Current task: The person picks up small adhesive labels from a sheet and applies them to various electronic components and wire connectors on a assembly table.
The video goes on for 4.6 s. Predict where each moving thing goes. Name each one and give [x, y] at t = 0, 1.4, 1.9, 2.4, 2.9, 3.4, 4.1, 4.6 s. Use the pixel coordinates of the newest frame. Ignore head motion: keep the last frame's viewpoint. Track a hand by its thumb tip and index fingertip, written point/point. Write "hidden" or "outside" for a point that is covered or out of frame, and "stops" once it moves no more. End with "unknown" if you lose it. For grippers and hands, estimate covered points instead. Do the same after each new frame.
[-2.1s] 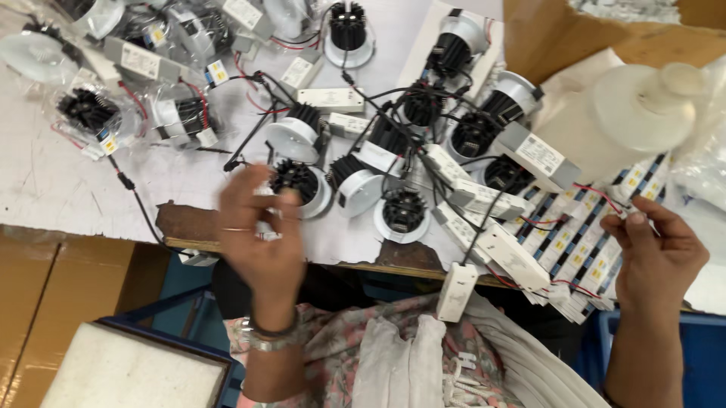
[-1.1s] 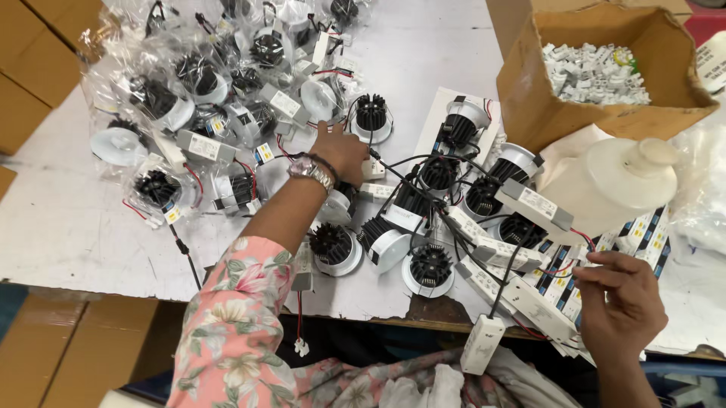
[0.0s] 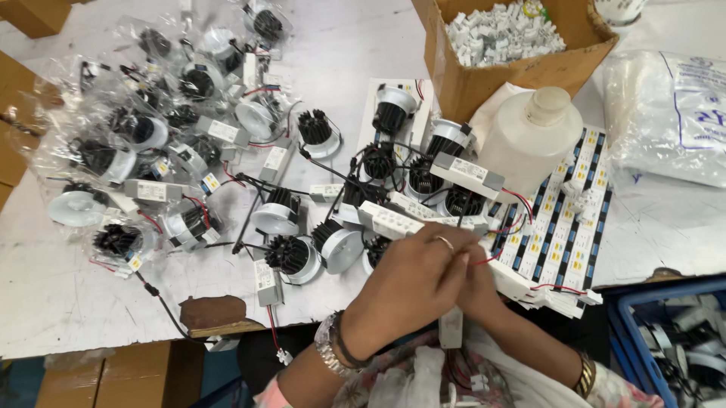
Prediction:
white LED driver with wires: [391, 222] [419, 219] [419, 216] [412, 214] [408, 225] [404, 210] [407, 215] [414, 215]
small white wire connector: hidden hidden [571, 179] [576, 176] [583, 172] [498, 254] stops
left hand: [455, 264]/[462, 250] [500, 249]/[501, 236] [478, 247]/[475, 241] [472, 252]/[469, 251] [476, 266]/[472, 265] [460, 264]/[461, 258] [467, 267]/[467, 260] [470, 266]/[468, 253]
right hand: [428, 265]/[430, 239] [498, 248]/[500, 246] [559, 188]/[564, 173] [551, 183]/[552, 165] [577, 184]/[592, 164] [502, 269]/[495, 245] [493, 261]/[495, 230] [508, 261]/[499, 248]

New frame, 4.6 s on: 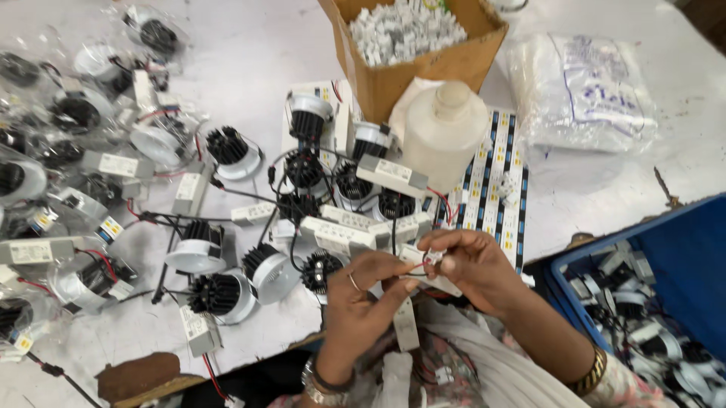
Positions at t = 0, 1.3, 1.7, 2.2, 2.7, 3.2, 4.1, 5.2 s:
white LED driver with wires: [344, 238] [316, 246] [284, 261] [256, 282] stops
grey LED driver with white label: [392, 175] [392, 175] [392, 175] [392, 175] [392, 175] [392, 175] hidden [362, 205]
small white wire connector: [432, 258] [379, 297] [257, 363] [219, 386] outside stops
left hand: [409, 280]/[405, 267] [367, 298]/[358, 303] [248, 321]/[264, 320] [305, 304]/[289, 297] [343, 284]/[331, 270] [321, 268]/[301, 251] [292, 264]/[275, 254] [328, 207]/[326, 198]
right hand: [448, 263]/[438, 251] [423, 240]/[414, 231] [341, 196]/[339, 198] [345, 202]/[322, 199] [342, 200]/[331, 198] [331, 197]/[330, 199] [337, 188]/[341, 183] [375, 241]/[369, 238]

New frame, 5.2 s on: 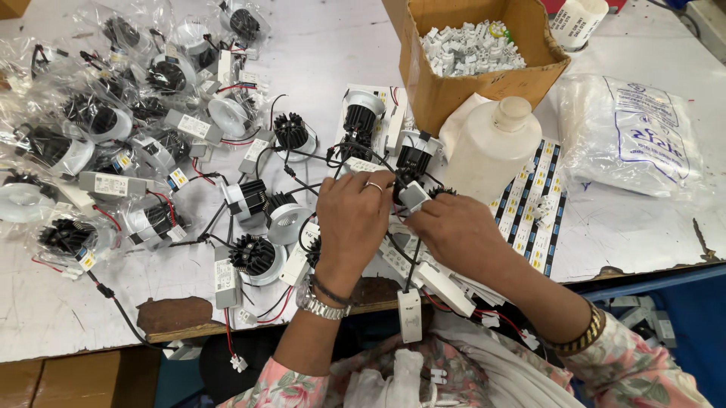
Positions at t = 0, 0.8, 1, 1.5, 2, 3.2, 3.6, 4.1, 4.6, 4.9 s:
grey LED driver with white label: [414, 196] [417, 195] [422, 192] hidden hidden [444, 203] stops
grey LED driver with white label: [365, 169] hidden hidden hidden hidden [411, 212] stops
small white wire connector: hidden hidden hidden hidden hidden hidden hidden [538, 179] [491, 248] [477, 247]
left hand: [388, 189]/[388, 180] [385, 216]/[387, 186] [390, 219]/[401, 180] [384, 218]/[382, 203] [397, 220]/[392, 182] [485, 261]/[482, 231] [461, 251]/[460, 245] stops
right hand: [420, 231]/[415, 227] [419, 224]/[416, 220] [413, 230]/[411, 225] [407, 196]/[397, 190] [396, 237]/[399, 191] [487, 257]/[482, 247] [547, 216]/[541, 212] [530, 185]/[533, 174] [493, 257]/[490, 237] [483, 258]/[473, 238]

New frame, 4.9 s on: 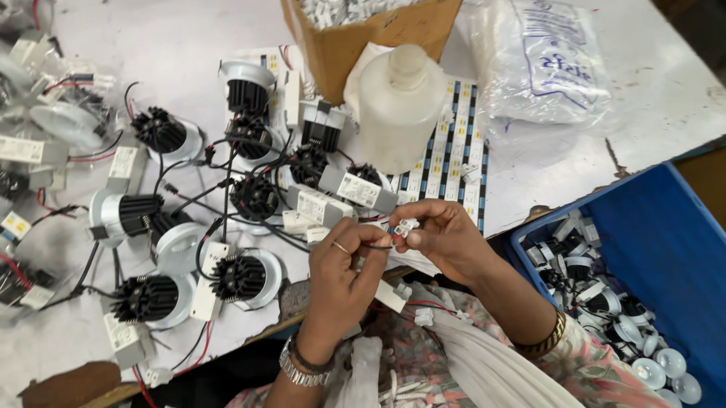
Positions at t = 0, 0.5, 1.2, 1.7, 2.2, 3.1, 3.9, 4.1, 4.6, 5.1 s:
grey LED driver with white label: [321, 207] [315, 207] [313, 207] [306, 206] [307, 205] [296, 187] stops
grey and white LED driver: [292, 99] [292, 99] [292, 99] [292, 99] [292, 99] hidden [313, 72] [372, 180] [368, 193] [370, 197]
small white wire connector: [406, 227] [405, 230] [397, 227] [388, 242] [388, 242] hidden hidden hidden hidden hidden
left hand: [383, 242]/[382, 240] [375, 247]/[376, 244] [383, 253]/[378, 236] [368, 251]/[367, 247] [370, 251]/[369, 247] [302, 79]/[296, 83] [314, 75]/[297, 47] [385, 194]/[378, 161] [369, 205]/[358, 172] [368, 208]/[358, 182]
right hand: [414, 238]/[401, 217] [409, 242]/[400, 218] [405, 236]/[402, 222] [402, 242]/[394, 232] [397, 243]/[395, 232] [386, 238]/[382, 232] [401, 228]/[403, 220] [395, 207]/[398, 156] [372, 215]/[376, 179] [365, 212]/[373, 183]

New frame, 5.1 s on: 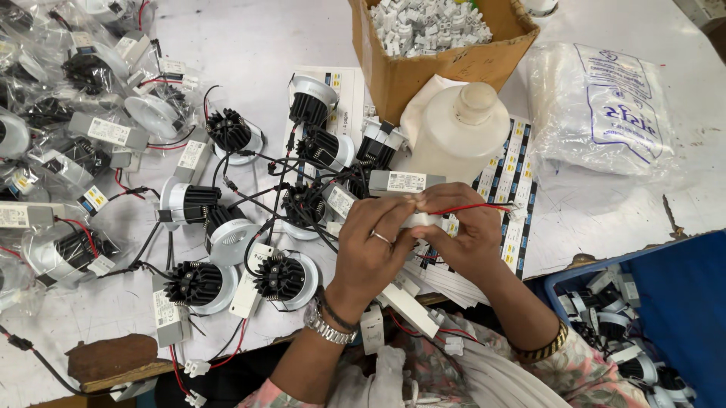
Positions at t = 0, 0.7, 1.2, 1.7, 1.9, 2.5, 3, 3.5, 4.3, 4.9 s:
grey and white LED driver: [417, 218] [393, 214] [378, 211] [401, 231] [398, 231] [395, 221] [394, 221] stops
small white wire connector: hidden hidden hidden hidden hidden [511, 192] [490, 239] [475, 255] stops
left hand: [413, 228]/[410, 202] [427, 240]/[436, 228] [444, 282]/[457, 245] [472, 293]/[470, 282] [465, 288]/[463, 284] [458, 272]/[453, 270] [452, 267]/[447, 272] [455, 266]/[451, 266] [453, 267]/[451, 263] [459, 266]/[456, 260]
right hand: [410, 231]/[422, 205] [479, 233]/[451, 265] [485, 278]/[478, 283] [485, 296]/[484, 295] [478, 281]/[485, 283] [502, 197]/[509, 182] [495, 248]/[495, 234] [485, 262]/[479, 238] [474, 271]/[475, 244] [472, 269]/[478, 252]

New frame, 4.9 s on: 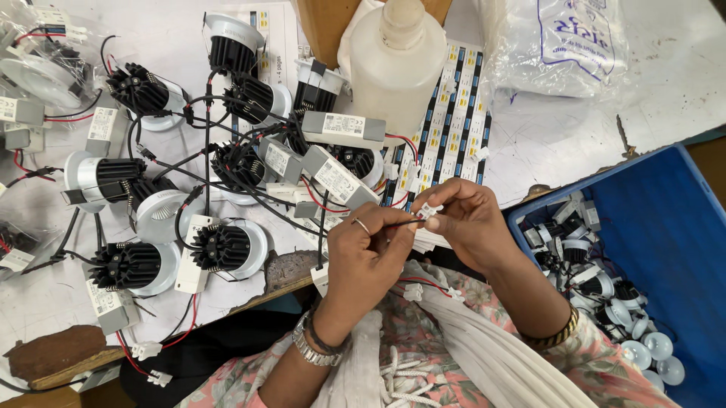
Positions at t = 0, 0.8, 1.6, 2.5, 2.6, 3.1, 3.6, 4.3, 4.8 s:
grey and white LED driver: [338, 179] [336, 180] [280, 193] [274, 203] stops
grey LED driver with white label: [107, 129] [107, 129] [107, 129] [107, 129] [107, 129] [98, 139] [101, 121] [354, 247] [340, 248]
small white wire connector: [428, 211] [425, 220] [288, 273] [252, 326] [252, 326] [252, 326] [252, 326] hidden hidden
left hand: [412, 223]/[409, 217] [405, 232]/[400, 232] [265, 275]/[260, 271] [164, 321]/[161, 312] [127, 334]/[120, 326] [179, 281]/[156, 257] [177, 271]/[153, 250] [336, 278]/[336, 232] [338, 264]/[331, 223]
right hand: [429, 224]/[434, 206] [431, 226]/[431, 206] [461, 195]/[456, 183] [286, 197]/[275, 177] [257, 172]/[249, 154] [99, 126]/[66, 131] [101, 161]/[55, 105] [369, 265]/[360, 229] [385, 240]/[382, 232]

